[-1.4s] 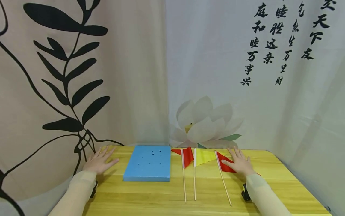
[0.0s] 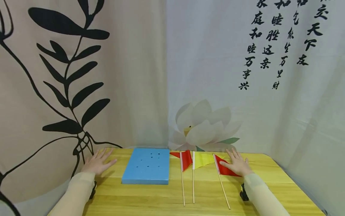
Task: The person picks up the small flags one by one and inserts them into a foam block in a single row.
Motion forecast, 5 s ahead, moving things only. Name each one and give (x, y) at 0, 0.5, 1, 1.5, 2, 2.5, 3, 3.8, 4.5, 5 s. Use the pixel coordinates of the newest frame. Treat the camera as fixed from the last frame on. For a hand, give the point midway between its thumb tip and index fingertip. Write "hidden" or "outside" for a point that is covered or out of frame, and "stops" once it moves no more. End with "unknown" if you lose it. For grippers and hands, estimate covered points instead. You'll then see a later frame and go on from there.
red pennant flag on a wooden stick: (182, 172) (182, 172) (182, 172) (182, 172) (182, 172) (182, 172) (182, 171) (181, 170) (184, 161) (185, 158)
left hand: (112, 154) (115, 154) (118, 159) (119, 165) (123, 169) (125, 172) stops
right hand: (220, 155) (206, 157) (187, 163) (182, 167) (179, 172) (178, 176) (179, 178) (178, 175) (182, 166) (183, 162)

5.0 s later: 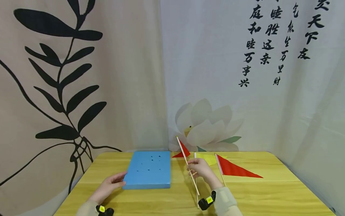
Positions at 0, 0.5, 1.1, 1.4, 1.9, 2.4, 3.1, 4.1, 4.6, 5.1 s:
red pennant flag on a wooden stick: (186, 160) (187, 152) (188, 144) (187, 139) (182, 127) (171, 124) (155, 125) (142, 130) (140, 132) (138, 136)
right hand: (184, 164) (185, 158) (185, 152) (183, 148) (177, 135) (165, 133) (149, 134) (137, 142) (135, 144) (133, 149)

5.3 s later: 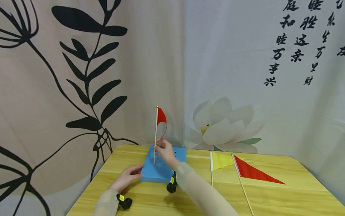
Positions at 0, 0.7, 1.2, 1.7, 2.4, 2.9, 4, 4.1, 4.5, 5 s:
red pennant flag on a wooden stick: (156, 132) (163, 134) stops
right hand: (151, 144) (152, 146) (165, 148) (193, 149) (210, 161) (209, 170) (209, 179) (210, 179) (211, 175) (209, 172)

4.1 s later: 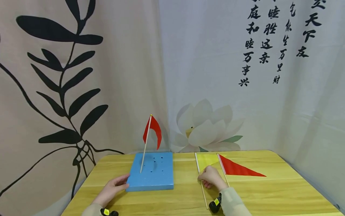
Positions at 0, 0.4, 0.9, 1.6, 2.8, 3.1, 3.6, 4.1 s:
yellow pennant flag on a wooden stick: (199, 172) (200, 170) (200, 169) (201, 158) (196, 127) (193, 124) (181, 119) (170, 117)
right hand: (197, 180) (198, 176) (196, 173) (196, 161) (192, 134) (188, 131) (175, 127) (164, 125)

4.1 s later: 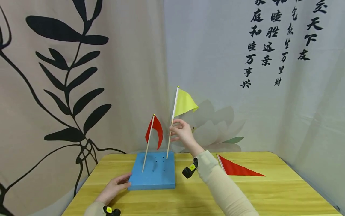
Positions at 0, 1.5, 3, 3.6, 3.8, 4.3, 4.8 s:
yellow pennant flag on a wooden stick: (174, 117) (158, 129) (156, 137) (157, 137) (156, 137) (160, 137) (160, 136)
right hand: (167, 125) (152, 139) (150, 146) (150, 147) (150, 147) (152, 148) (181, 152)

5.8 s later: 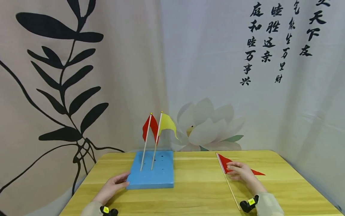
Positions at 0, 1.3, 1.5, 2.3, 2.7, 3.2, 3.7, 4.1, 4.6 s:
red pennant flag on a wooden stick: (224, 173) (224, 173) (225, 173) (225, 174) (223, 172) (219, 174) (219, 169) (222, 162) (224, 151)
right hand: (224, 165) (224, 179) (223, 180) (226, 180) (223, 180) (215, 177) (216, 174) (218, 166) (221, 155)

